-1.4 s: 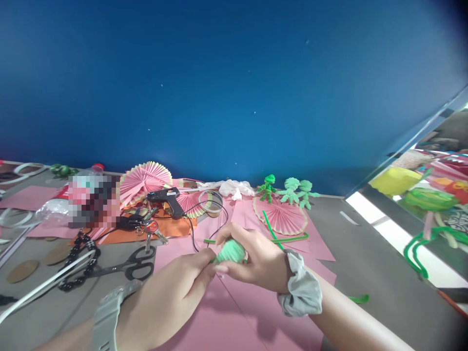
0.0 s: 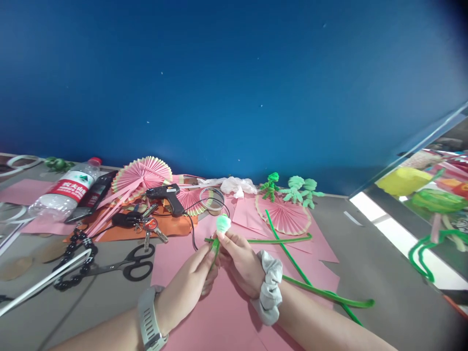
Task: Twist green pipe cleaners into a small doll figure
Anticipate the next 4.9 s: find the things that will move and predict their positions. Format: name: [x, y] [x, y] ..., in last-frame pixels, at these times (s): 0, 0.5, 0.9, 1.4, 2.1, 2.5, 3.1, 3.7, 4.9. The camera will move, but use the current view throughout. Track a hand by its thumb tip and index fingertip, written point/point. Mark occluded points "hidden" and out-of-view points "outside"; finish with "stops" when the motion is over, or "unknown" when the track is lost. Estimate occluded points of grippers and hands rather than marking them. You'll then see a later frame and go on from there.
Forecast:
green pipe cleaner doll with mint head: [221, 233] [217, 232] [220, 233] [215, 232] [215, 230] [211, 232] [211, 235] [211, 237] [213, 230]
right hand: [219, 231]/[218, 246] [216, 234]/[213, 243] [219, 233]/[214, 245] [215, 235]/[212, 244] [222, 246]/[218, 243] [221, 245]/[217, 247] [222, 247]/[215, 243] [228, 248]/[215, 242] [219, 246]/[215, 240]

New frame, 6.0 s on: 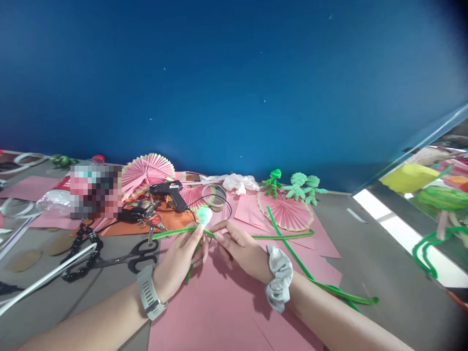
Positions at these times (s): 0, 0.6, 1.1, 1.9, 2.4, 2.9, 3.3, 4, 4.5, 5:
green pipe cleaner doll with mint head: [203, 224] [202, 222] [214, 228] [203, 226] [205, 229] [208, 231] [212, 237] [210, 229] [214, 235] [213, 234]
right hand: [220, 231]/[212, 233] [221, 233]/[221, 245] [213, 246]/[215, 257] [214, 242]/[213, 248] [217, 242]/[219, 259] [217, 238]/[220, 251] [221, 234]/[232, 245] [223, 231]/[220, 233] [221, 231]/[221, 236] [216, 233]/[208, 238]

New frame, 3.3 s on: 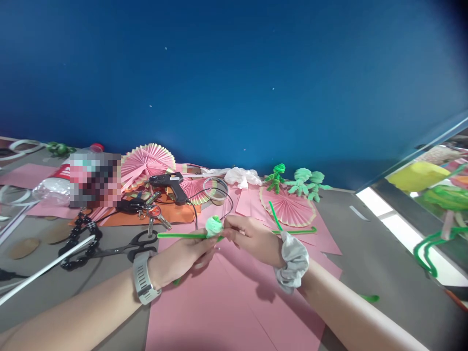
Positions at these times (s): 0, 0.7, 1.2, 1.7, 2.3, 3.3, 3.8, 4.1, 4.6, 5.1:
green pipe cleaner doll with mint head: [213, 230] [211, 222] [215, 228] [214, 227] [222, 218] [211, 231] [218, 221] [215, 223] [218, 221] [215, 225]
left hand: [217, 233]/[202, 260] [215, 229]/[221, 248] [220, 237]/[220, 260] unknown
right hand: [222, 227]/[233, 238] [225, 224]/[221, 226] [222, 224]/[222, 229] [217, 226]/[208, 231] [228, 217]/[220, 224] [220, 228]/[219, 234] [223, 220]/[220, 227] [221, 222]/[220, 226] [223, 222]/[217, 233] [217, 227]/[215, 231]

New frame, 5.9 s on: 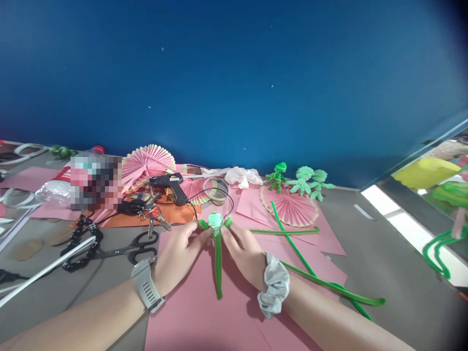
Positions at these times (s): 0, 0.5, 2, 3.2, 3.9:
green pipe cleaner doll with mint head: [216, 230] [216, 232] [213, 221] [210, 223] [215, 222]
right hand: [222, 227]/[218, 238] [223, 234]/[216, 235] [215, 229]/[213, 231] [214, 237]/[209, 231] [254, 227]/[243, 228]

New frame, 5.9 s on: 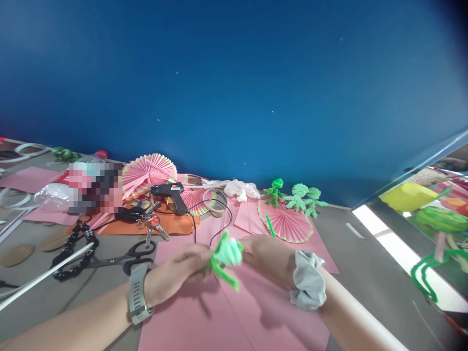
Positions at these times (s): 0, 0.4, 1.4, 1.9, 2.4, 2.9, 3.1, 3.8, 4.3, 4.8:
green pipe cleaner doll with mint head: [224, 256] [234, 304] [209, 224] [201, 214] [254, 321] [217, 227] [219, 227] [214, 222] [211, 219] [249, 316]
long green pipe cleaner with hooked end: [247, 253] [229, 268] [216, 248] [215, 249] [235, 283] [216, 274] [219, 278] [209, 286] [213, 266] [228, 292]
left hand: [213, 252]/[208, 277] [228, 296]/[214, 323] [201, 231]/[199, 249] [200, 224]/[199, 239] [235, 323]/outside [213, 241]/[212, 256] [211, 239]/[211, 258] unknown
right hand: [237, 250]/[237, 261] [238, 258]/[234, 270] [228, 254]/[229, 267] [226, 254]/[229, 269] [235, 263]/[240, 275] [244, 297]/[236, 313] [235, 287]/[239, 310] [224, 292]/[217, 302] [235, 279]/[226, 292] [231, 271]/[229, 285]

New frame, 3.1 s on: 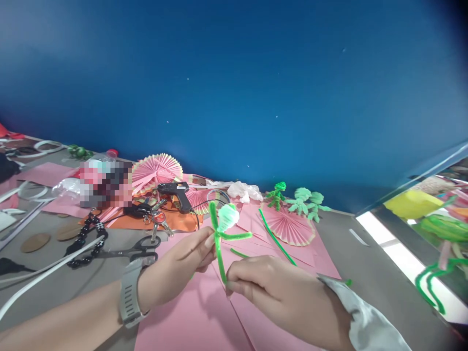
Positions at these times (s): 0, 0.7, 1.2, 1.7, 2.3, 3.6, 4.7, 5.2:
green pipe cleaner doll with mint head: [223, 225] [219, 221] [216, 217] [249, 311] [223, 225] [234, 254] [232, 276] [230, 259]
long green pipe cleaner with hooked end: [222, 272] [213, 280] [216, 262] [229, 287] [226, 263] [225, 249] [303, 254] [307, 247]
right hand: [237, 282]/[240, 303] [226, 286]/[219, 296] [237, 275]/[228, 287] [233, 268]/[231, 281] [255, 273]/[239, 279] [238, 245]/[242, 260] [256, 273]/[244, 281] [245, 259]/[241, 266]

